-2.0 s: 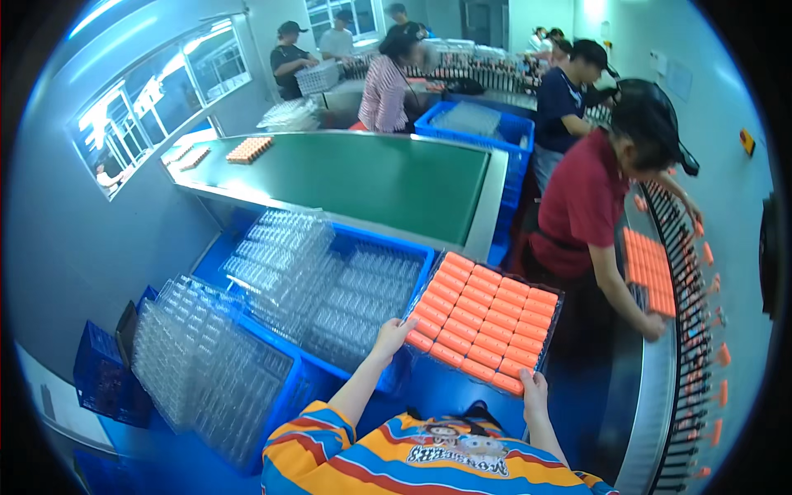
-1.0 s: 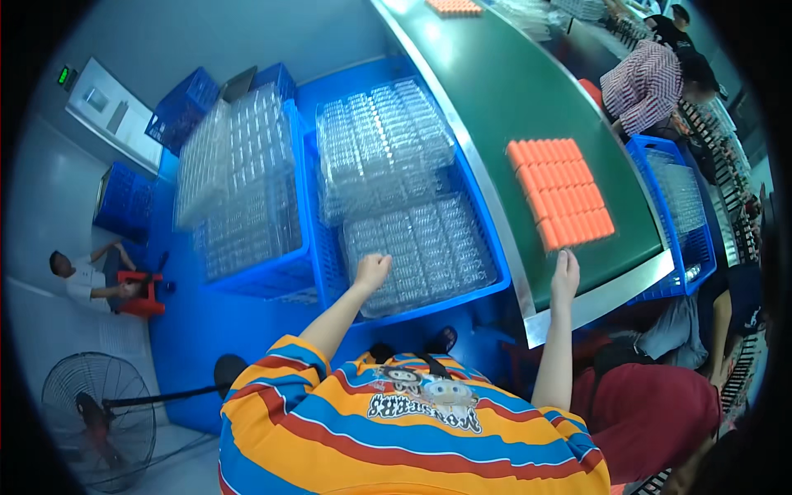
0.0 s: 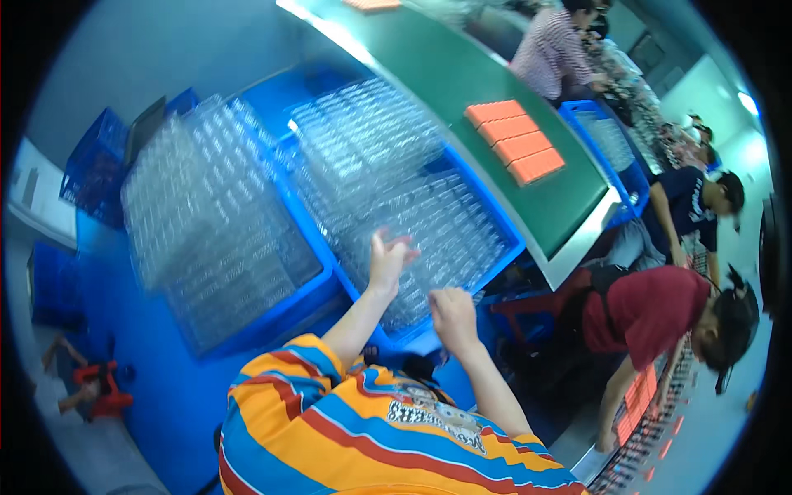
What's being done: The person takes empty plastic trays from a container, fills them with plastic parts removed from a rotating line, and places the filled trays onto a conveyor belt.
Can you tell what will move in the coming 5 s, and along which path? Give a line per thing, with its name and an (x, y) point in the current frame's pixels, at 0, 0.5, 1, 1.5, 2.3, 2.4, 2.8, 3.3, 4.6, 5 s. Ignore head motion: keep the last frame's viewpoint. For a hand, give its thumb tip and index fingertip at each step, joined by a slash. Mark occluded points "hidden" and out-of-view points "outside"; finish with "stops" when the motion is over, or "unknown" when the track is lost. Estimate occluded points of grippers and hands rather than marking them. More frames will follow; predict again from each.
clear plastic tray: (402, 254) (544, 355) outside outside outside (391, 399) stops
left hand: (401, 246)/(388, 228) (459, 285)/(479, 272) (494, 474)/(519, 448) outside outside outside outside outside outside outside
right hand: (431, 306)/(432, 299) (507, 420)/(553, 425) outside outside outside outside outside outside outside outside

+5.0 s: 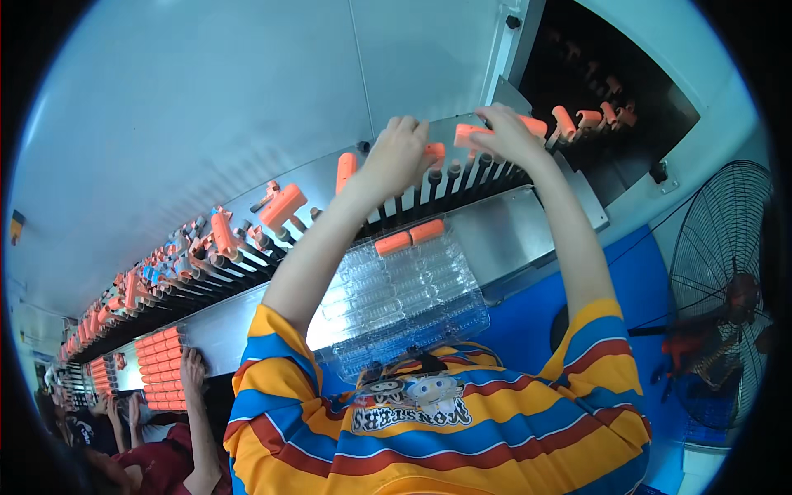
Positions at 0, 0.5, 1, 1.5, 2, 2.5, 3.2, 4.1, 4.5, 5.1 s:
orange plastic part: (428, 153) (468, 188) (489, 217) stops
orange plastic part: (473, 136) (485, 184) (525, 207) stops
orange plastic part: hidden hidden (556, 118) (554, 118) (568, 195) (443, 259) stops
orange plastic part: hidden hidden (591, 114) (575, 112) (582, 190) (526, 221) stops
orange plastic part: hidden hidden hidden hidden hidden (630, 109) (629, 117) (483, 259) stops
orange plastic part: hidden hidden hidden hidden hidden (582, 116) (547, 151) (595, 202) stops
orange plastic part: hidden hidden hidden hidden hidden hidden hidden (650, 114) (661, 101) (587, 212)
orange plastic part: hidden hidden hidden hidden hidden hidden hidden (656, 109) (660, 105) (665, 168)
left hand: (427, 158)/(427, 132) (458, 200)/(462, 178) (522, 203)/(523, 180) (554, 125)/(546, 126) (564, 203)/(565, 185) (624, 134)/(630, 118) (624, 123)/(625, 113) (651, 118)/(647, 111) (660, 108)/(661, 101) (664, 176)/(659, 160)
right hand: (475, 132)/(480, 115) (493, 191)/(484, 170) (558, 173)/(556, 162) (577, 127)/(572, 123) (585, 199)/(576, 184) (639, 120)/(640, 110) (643, 136)/(641, 119) (657, 111)/(656, 114) (662, 110)/(662, 103) (667, 169)/(663, 157)

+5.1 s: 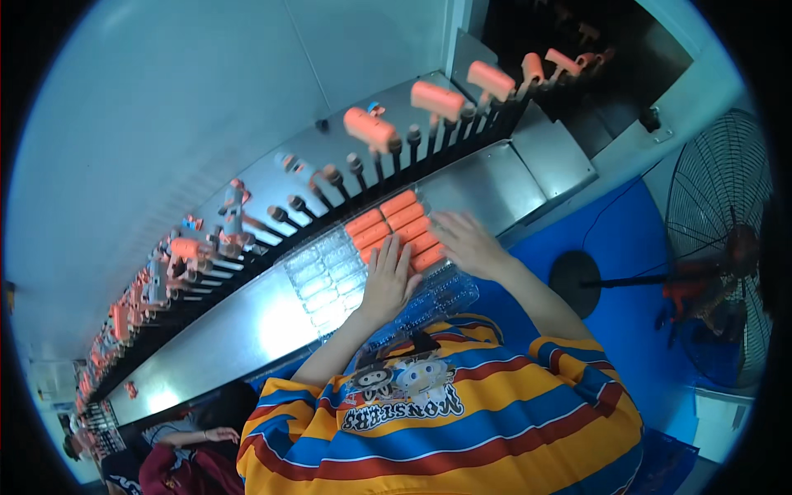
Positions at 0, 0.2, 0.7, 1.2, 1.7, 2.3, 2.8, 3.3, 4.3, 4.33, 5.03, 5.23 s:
orange plastic part: (428, 257) (452, 243) stops
orange plastic part: (437, 100) (437, 100) (412, 111) (458, 249) (584, 165) stops
orange plastic part: (490, 80) (490, 80) (442, 89) (474, 244) (579, 172) stops
orange plastic part: hidden hidden hidden hidden (529, 75) (510, 75) (553, 167) (557, 199) (575, 188) stops
orange plastic part: hidden hidden hidden hidden (561, 69) (538, 68) (566, 171) (594, 174) stops
orange plastic part: hidden hidden hidden hidden hidden hidden hidden (557, 65) (572, 60) (574, 59) (556, 66) (605, 162)
orange plastic part: hidden hidden hidden hidden hidden hidden hidden (584, 62) (600, 62) (605, 68) (606, 175) (612, 169)
left hand: (418, 279)/(406, 244) (440, 190)/(446, 150) (414, 120)/(404, 106) (470, 254)/(464, 226) (520, 136)/(522, 112) (515, 81)/(506, 72) (564, 171)/(563, 150) (569, 184)/(569, 165) (571, 67)/(566, 59) (572, 67)/(568, 58) (553, 82)/(553, 70) (600, 176)/(596, 159)
right hand: (444, 253)/(431, 229) (495, 129)/(498, 103) (449, 100)/(457, 88) (491, 244)/(481, 229) (556, 93)/(558, 96) (544, 75)/(543, 73) (581, 171)/(574, 160) (588, 156)/(585, 144) (598, 69)/(592, 59) (602, 79)/(597, 68) (606, 187)/(599, 174) (611, 179)/(603, 163)

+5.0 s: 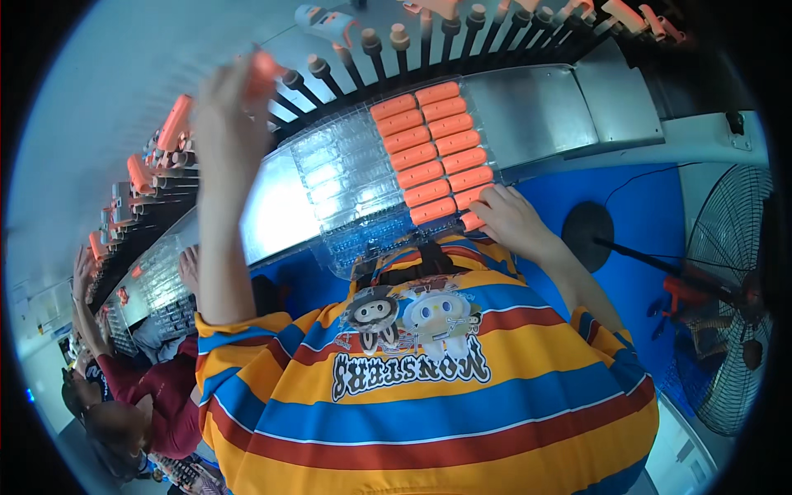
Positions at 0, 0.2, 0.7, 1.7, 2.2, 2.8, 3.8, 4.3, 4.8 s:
orange plastic part: (261, 74) (431, 221) (441, 230) (552, 178) stops
orange plastic part: (475, 219) (475, 223) (479, 223) (584, 172) stops
orange plastic part: hidden hidden hidden outside (292, 147) (348, 124) hidden hidden (435, 84)
orange plastic part: hidden hidden hidden outside (342, 123) (477, 76) stops
orange plastic part: hidden hidden hidden hidden hidden outside (530, 73) (496, 87) (490, 89)
orange plastic part: hidden hidden hidden hidden hidden outside (567, 73) (530, 85) (530, 85)
left hand: (285, 94)/(280, 69) (422, 235)/(425, 205) (433, 240)/(432, 222) (348, 20)/(361, 14) (291, 153)/(286, 125) (388, 149)/(369, 121) (542, 85)/(549, 51) (677, 63)/(677, 42) (661, 12)/(646, 2)
right hand: (485, 228)/(475, 206) (487, 226)/(478, 196) (494, 224)/(490, 195) outside (363, 127)/(339, 108) (451, 115)/(439, 90) (592, 93)/(586, 66) unknown

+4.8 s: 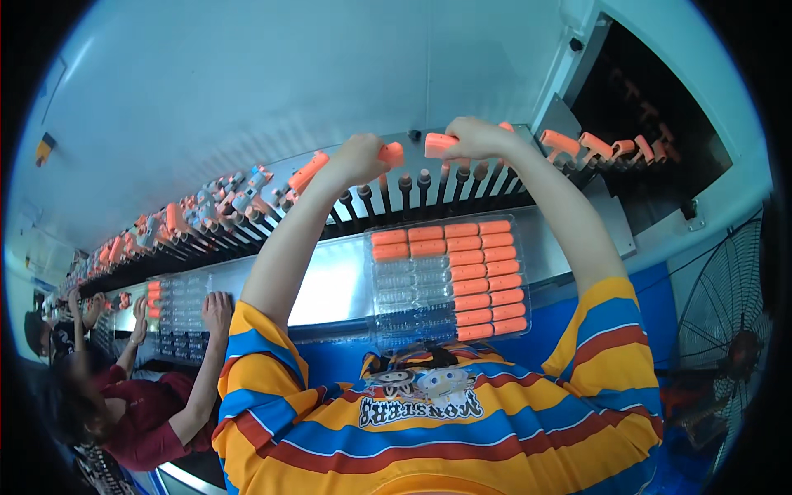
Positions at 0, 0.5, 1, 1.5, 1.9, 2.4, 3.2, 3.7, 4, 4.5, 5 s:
orange plastic part: (390, 155) (463, 234) (429, 256) stops
orange plastic part: (441, 146) (481, 232) (460, 254) stops
orange plastic part: hidden hidden (554, 134) (547, 132) (572, 242) (506, 258) stops
orange plastic part: hidden hidden (600, 137) (579, 136) (592, 239) (530, 254) stops
orange plastic part: hidden hidden hidden hidden (597, 132) (612, 129) (621, 245) (511, 273) stops
orange plastic part: hidden hidden hidden hidden (634, 137) (651, 139) (645, 239) (530, 270) stops
orange plastic part: hidden hidden hidden hidden hidden hidden (652, 137) (666, 137) (654, 139) (656, 125) (675, 125)
orange plastic part: hidden hidden hidden hidden hidden hidden (676, 143) (684, 144) (675, 142) (683, 134) (698, 233)
left hand: (386, 168)/(378, 166) (444, 242)/(451, 221) (551, 184)/(541, 167) (546, 142)/(542, 132) (565, 251)/(571, 231) (644, 142)/(631, 136) (641, 245)/(643, 228) (694, 149)/(695, 135) (687, 145)/(684, 134) (687, 140)/(684, 132) (696, 135)/(691, 123)
right hand: (453, 155)/(458, 155) (493, 239)/(485, 222) (597, 157)/(602, 162) (587, 148)/(586, 138) (595, 244)/(591, 231) (655, 135)/(656, 149) (656, 236)/(655, 229) (698, 147)/(697, 137) (694, 153)/(686, 141) (704, 149)/(704, 140) (706, 235)/(706, 225)

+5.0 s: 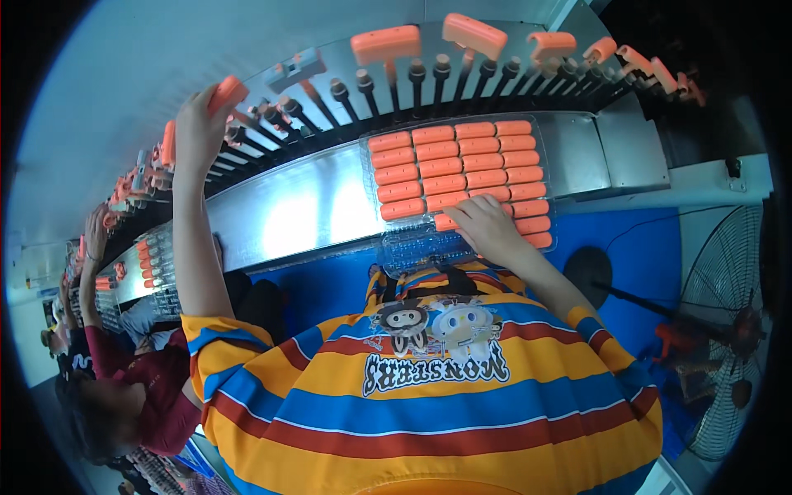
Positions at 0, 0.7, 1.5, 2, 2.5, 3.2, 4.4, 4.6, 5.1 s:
clear plastic tray: (460, 188) (460, 188) (460, 188) (460, 188) (460, 188) (460, 188) (460, 188) (611, 169) (630, 195)
orange plastic part: (226, 97) (456, 214) (578, 198) (578, 198) (578, 198) (578, 198) (578, 198) hidden hidden
orange plastic part: hidden (554, 39) (499, 28) (571, 119) (580, 217) (586, 219) (586, 219) hidden hidden
orange plastic part: hidden (608, 52) (559, 40) (609, 174) (604, 216) (604, 216) (604, 216) hidden hidden
orange plastic part: hidden hidden hidden hidden (650, 60) (605, 40) (580, 246) (574, 239) hidden
orange plastic part: hidden hidden hidden hidden (685, 79) (642, 53) (609, 242) (611, 232) hidden
left hand: (225, 101)/(220, 84) (460, 205)/(471, 180) (513, 40)/(490, 35) (561, 132)/(570, 107) (590, 203)/(592, 193) (621, 51)/(604, 47) (583, 253)/(585, 226) (560, 225)/(543, 219) (621, 269)/(593, 256)
right hand: (458, 230)/(447, 212) (549, 170)/(552, 151) (568, 54)/(564, 49) (612, 185)/(610, 162) (632, 184)/(634, 178) (649, 60)/(635, 36) (619, 252)/(618, 226) (658, 207)/(666, 192) (646, 208)/(632, 188)

